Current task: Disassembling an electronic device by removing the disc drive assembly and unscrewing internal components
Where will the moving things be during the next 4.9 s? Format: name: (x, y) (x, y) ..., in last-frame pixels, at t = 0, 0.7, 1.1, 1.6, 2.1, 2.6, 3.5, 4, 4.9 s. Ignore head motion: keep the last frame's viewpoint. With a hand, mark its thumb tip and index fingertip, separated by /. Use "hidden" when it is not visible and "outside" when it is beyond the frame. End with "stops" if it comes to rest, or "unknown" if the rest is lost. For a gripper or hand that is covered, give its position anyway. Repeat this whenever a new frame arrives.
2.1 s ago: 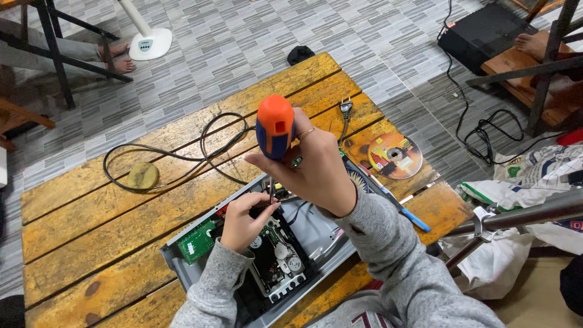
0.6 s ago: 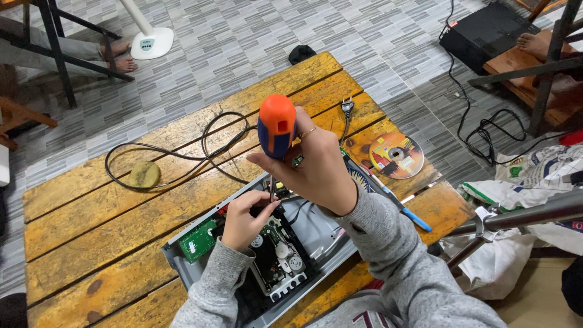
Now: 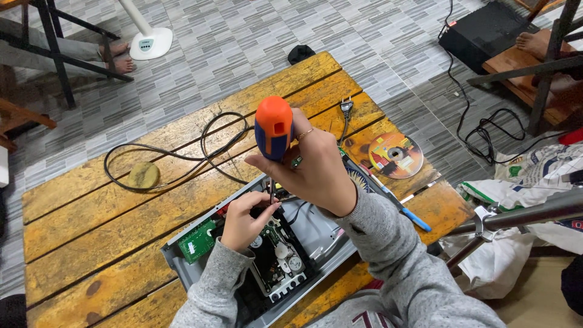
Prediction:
orange and blue screwdriver: (273, 148) (274, 146) (275, 145) (274, 146) (275, 148) (274, 147) (287, 137) (287, 146) (286, 145)
right hand: (251, 161)/(268, 120) (253, 161)/(269, 122) (253, 157)/(271, 121) (254, 159)/(271, 119) (252, 161)/(268, 120) (254, 160)/(269, 118) (273, 151)/(278, 112) (274, 161)/(278, 120) (270, 159)/(276, 126)

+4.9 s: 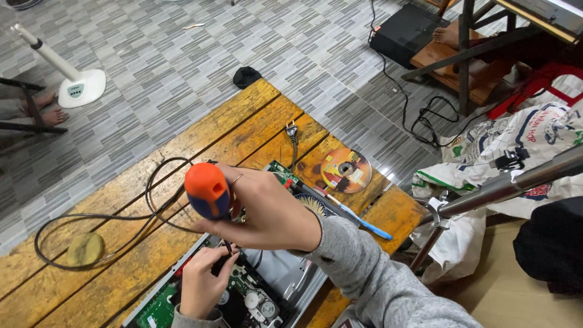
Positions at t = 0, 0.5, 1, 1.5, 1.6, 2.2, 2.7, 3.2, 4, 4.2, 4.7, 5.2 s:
orange and blue screwdriver: (214, 209) (207, 218) (210, 209) (207, 215) (207, 216) (208, 219) (209, 220) (207, 216) (206, 213) (206, 208) (196, 209) (192, 213)
left hand: (234, 260)/(233, 251) (234, 260)/(229, 254) (234, 260)/(230, 254) (235, 261)/(231, 254) (234, 261)/(231, 254) (236, 260)/(232, 255) (234, 259)/(229, 253) (234, 260)/(231, 254) (234, 260)/(231, 254) (234, 261)/(232, 253) (234, 261)/(230, 248) (222, 248)/(223, 238)
right hand: (198, 229)/(199, 191) (195, 236)/(191, 201) (191, 228)/(196, 198) (189, 231)/(191, 199) (188, 232)/(190, 199) (188, 234)/(189, 204) (189, 236)/(190, 204) (189, 233)/(190, 201) (191, 230)/(191, 194) (193, 226)/(188, 175) (187, 236)/(178, 182) (190, 235)/(166, 190)

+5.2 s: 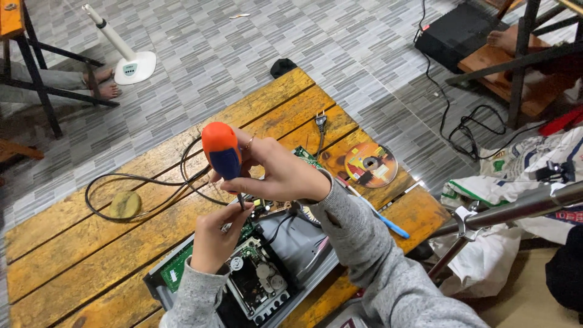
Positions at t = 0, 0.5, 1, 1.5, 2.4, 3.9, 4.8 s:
orange and blue screwdriver: (229, 169) (213, 177) (210, 182) (224, 177) (223, 181) (219, 189) (181, 203)
left hand: (249, 213)/(251, 204) (242, 220)/(237, 216) (240, 221)/(235, 214) (239, 227)/(238, 225) (242, 225)/(242, 224) (244, 225)/(237, 224) (242, 222)/(231, 227)
right hand: (225, 189)/(208, 146) (204, 186)/(206, 132) (217, 180)/(197, 138) (224, 164)/(217, 130) (226, 167)/(219, 145) (220, 186)/(213, 142) (205, 225)/(182, 168)

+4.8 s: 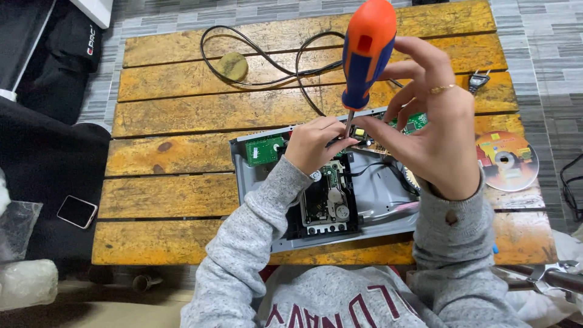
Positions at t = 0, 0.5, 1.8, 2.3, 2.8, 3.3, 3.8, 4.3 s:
orange and blue screwdriver: (359, 84) (403, 89) (466, 210) (440, 224) (435, 214) (431, 210) stops
black disc drive assembly: (321, 198) (321, 198) (325, 182) (331, 185) stops
left hand: (354, 140)/(341, 137) (355, 142)/(353, 132) (317, 231)/(312, 198) (323, 236)/(317, 213) (325, 239)/(318, 222) (324, 237)/(311, 204) (321, 236)/(311, 212) (321, 236)/(311, 215)
right hand: (359, 123)/(399, 41) (381, 102)/(409, 43) (482, 237)/(475, 209) (478, 243)/(452, 222) (480, 230)/(451, 214) (472, 218)/(448, 206) stops

